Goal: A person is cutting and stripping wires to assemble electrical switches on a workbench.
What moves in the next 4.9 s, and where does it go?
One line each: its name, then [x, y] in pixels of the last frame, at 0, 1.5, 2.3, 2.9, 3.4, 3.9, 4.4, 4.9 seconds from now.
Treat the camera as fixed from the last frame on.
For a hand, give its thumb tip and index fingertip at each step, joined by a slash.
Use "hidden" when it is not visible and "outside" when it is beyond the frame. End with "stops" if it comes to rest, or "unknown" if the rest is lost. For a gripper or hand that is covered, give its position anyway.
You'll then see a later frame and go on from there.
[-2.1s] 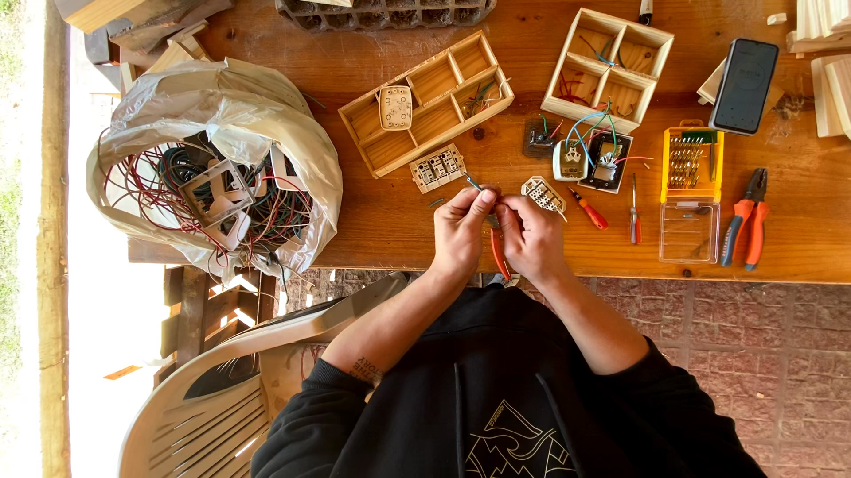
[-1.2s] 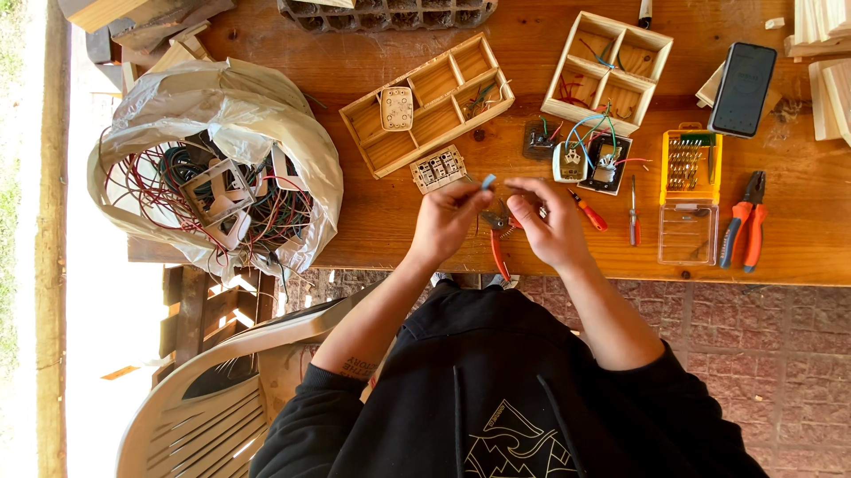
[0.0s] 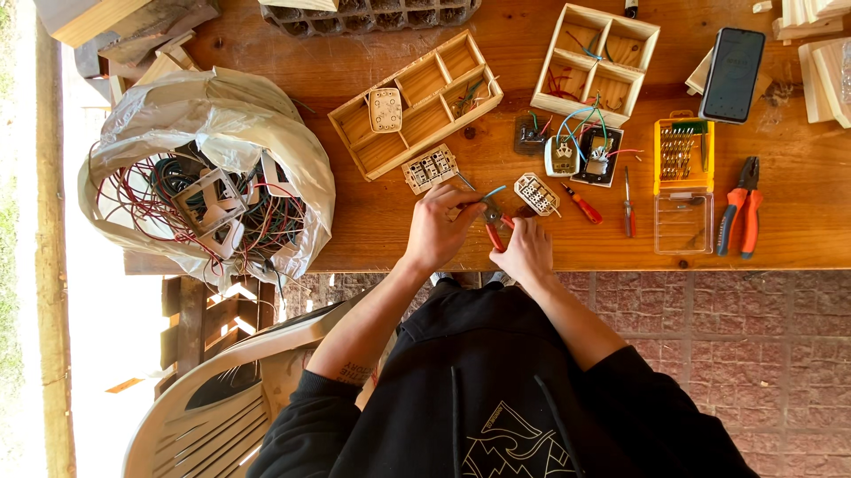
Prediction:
red-handled needle-nose pliers: [495, 223] [503, 236] [500, 237] [501, 240] [503, 241] [482, 220] [470, 215] [475, 231]
short blue-insulated copper wire: [491, 194] [487, 202] [491, 191] [494, 193] [499, 194] [468, 152] [486, 179] [506, 196]
left hand: [484, 206]/[483, 197] [482, 201]/[481, 202] [476, 195]/[474, 200] [482, 200]/[476, 201] [481, 195]/[482, 196] [462, 170]/[467, 174] [472, 184]/[474, 178] [485, 196]/[485, 198]
right hand: [497, 250]/[517, 219] [489, 251]/[491, 244] [487, 246]/[488, 235] [490, 249]/[491, 237] [494, 252]/[494, 239] [476, 245]/[492, 220] [465, 229]/[484, 198] [521, 195]/[508, 179]

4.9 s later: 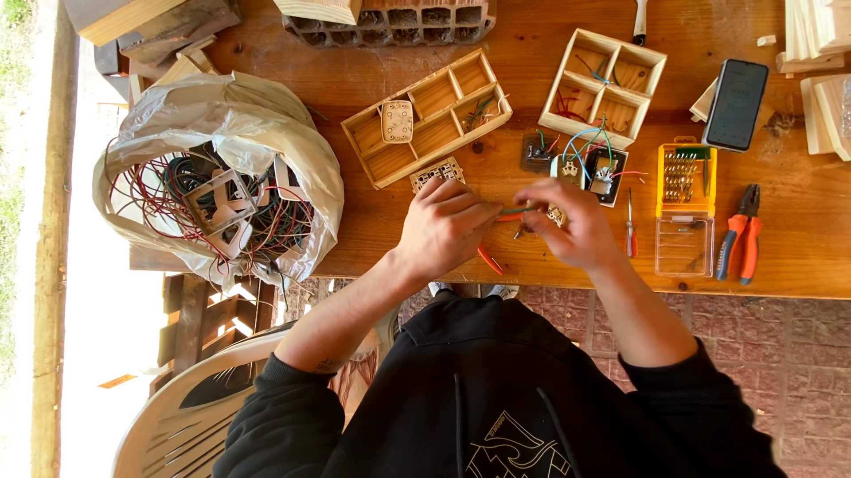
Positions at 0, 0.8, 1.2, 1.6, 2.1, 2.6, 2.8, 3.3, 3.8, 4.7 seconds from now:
red-handled needle-nose pliers: [487, 252] [487, 252] [487, 252] [487, 252] [479, 227] [513, 199] [518, 227] [514, 246] [510, 244] [501, 252]
short blue-insulated copper wire: [516, 210] [526, 235] [533, 251] [520, 235] [488, 196] [490, 196] [494, 196] [504, 196] stops
left hand: [496, 209]/[495, 211] [519, 232]/[517, 231] [523, 253]/[521, 255] [509, 236]/[508, 232] [472, 208]/[475, 196] [469, 208]/[474, 202] [472, 203]/[476, 200] [479, 201]/[484, 202] [477, 206]/[484, 202] [486, 201]/[489, 216]
right hand: [530, 210]/[518, 194] [536, 231]/[528, 229] [541, 250]/[536, 242] [528, 234]/[520, 224] [477, 262]/[503, 213] [509, 224]/[512, 207] [522, 256]/[500, 228] [508, 282]/[495, 243] [519, 275]/[492, 236] [496, 277]/[492, 243]

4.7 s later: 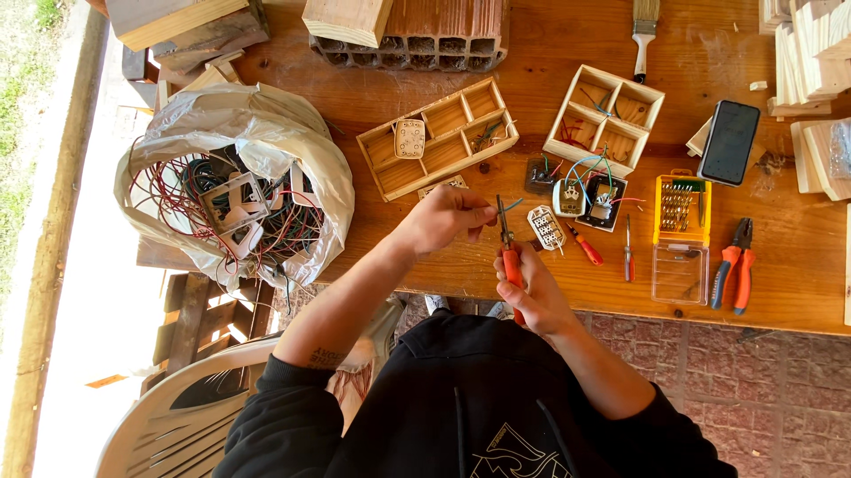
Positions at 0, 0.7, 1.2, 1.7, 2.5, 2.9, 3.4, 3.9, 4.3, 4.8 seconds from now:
red-handled needle-nose pliers: [509, 256] [507, 252] [501, 258] [477, 244] [495, 226] stops
short blue-insulated copper wire: [512, 206] [508, 204] [498, 205] [480, 200] [514, 234] [521, 246] [527, 257] [522, 254] [518, 240] [521, 246]
left hand: [495, 212]/[497, 226] [492, 214]/[493, 229] [485, 217]/[486, 233] [469, 205]/[473, 198] [501, 235]/[503, 234] [513, 243]/[506, 249] [522, 266]/[527, 277] [513, 258]/[517, 267] [509, 247]/[517, 255] [504, 248]/[517, 247]
right hand: [501, 286]/[497, 255] [497, 282]/[495, 256] [490, 288]/[491, 258] [473, 270]/[491, 239] [518, 225]/[523, 253] [524, 244]/[523, 247] [534, 254]/[520, 262] [534, 250]/[528, 254] [527, 237]/[517, 246] [536, 244]/[539, 239]

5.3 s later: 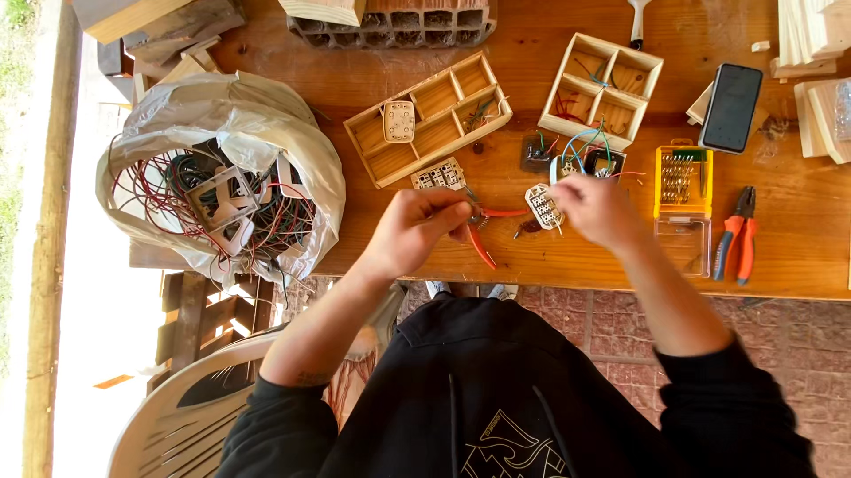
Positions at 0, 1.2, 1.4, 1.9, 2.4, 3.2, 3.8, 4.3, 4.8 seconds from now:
short blue-insulated copper wire: [475, 208] [548, 214] [554, 211] [572, 218] [582, 217] [581, 220] [568, 222] hidden hidden
left hand: [469, 210]/[479, 219] [542, 222]/[549, 222] [549, 214]/[546, 212] [558, 224]/[556, 226] [577, 225]/[570, 214] [575, 217]/[568, 215] [559, 224]/[557, 214] [531, 209]/[531, 194] [529, 232]/[534, 223]
right hand: [559, 185]/[557, 194] [547, 215]/[548, 211] [556, 212]/[556, 209] [579, 217]/[578, 219] [593, 216]/[591, 216] [594, 214]/[593, 217] [575, 224]/[577, 216] [588, 261]/[586, 259] [598, 256]/[599, 252]

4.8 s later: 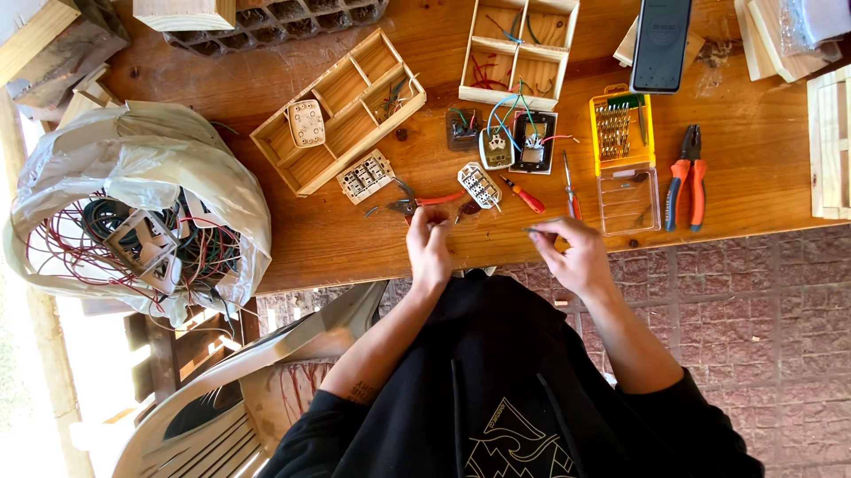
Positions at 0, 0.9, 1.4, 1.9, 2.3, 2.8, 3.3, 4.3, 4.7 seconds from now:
short blue-insulated copper wire: hidden [497, 236] [489, 224] [495, 206] [491, 195] [488, 209] [496, 215] [495, 221] [489, 217]
left hand: [453, 220]/[459, 209] [500, 245]/[502, 257] [479, 230]/[479, 225] [483, 211]/[483, 208] [474, 204]/[472, 203] [470, 214]/[468, 214] [476, 230]/[472, 228] [477, 231]/[473, 231] [468, 221]/[468, 223]
right hand: [529, 233]/[529, 228] [505, 230]/[503, 232] [493, 225]/[499, 216] [494, 212]/[500, 208] [506, 196]/[514, 200] [506, 212]/[504, 190] [513, 210]/[522, 220] [511, 217]/[516, 218] [511, 217]/[511, 201]

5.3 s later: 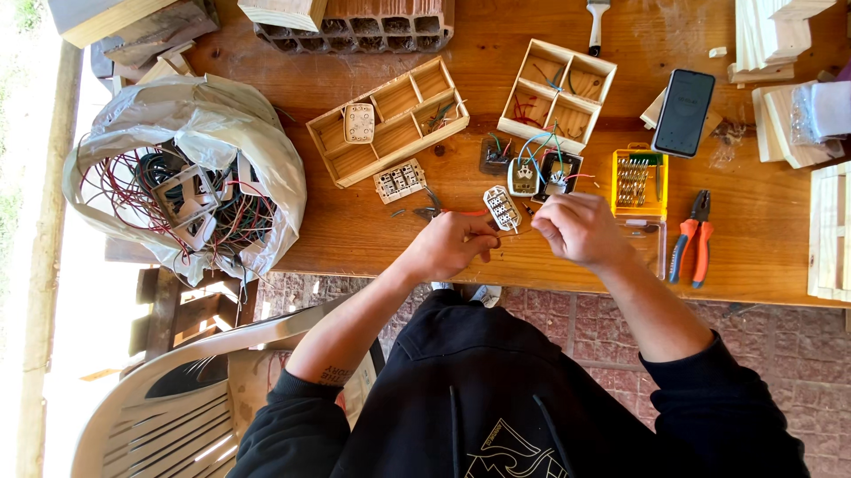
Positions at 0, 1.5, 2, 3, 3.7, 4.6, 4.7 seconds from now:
short blue-insulated copper wire: [511, 234] [494, 209] [481, 209] [482, 217] [512, 239] [490, 230] [489, 227]
white oval switch block with terminals: [501, 207] [501, 207] [502, 207] [496, 215] [544, 207] [499, 220] [498, 218]
left hand: [493, 240]/[498, 246] [479, 218]/[480, 213] [476, 221]/[480, 219] [477, 229]/[477, 230] [505, 252]/[497, 264] [488, 237]/[491, 242] [482, 235]/[486, 239]
right hand: [534, 229]/[540, 226] [524, 205]/[530, 225] [501, 233]/[517, 210] [510, 219]/[500, 213] [566, 202]/[541, 196] [496, 218]/[507, 206] [502, 212]/[511, 205]

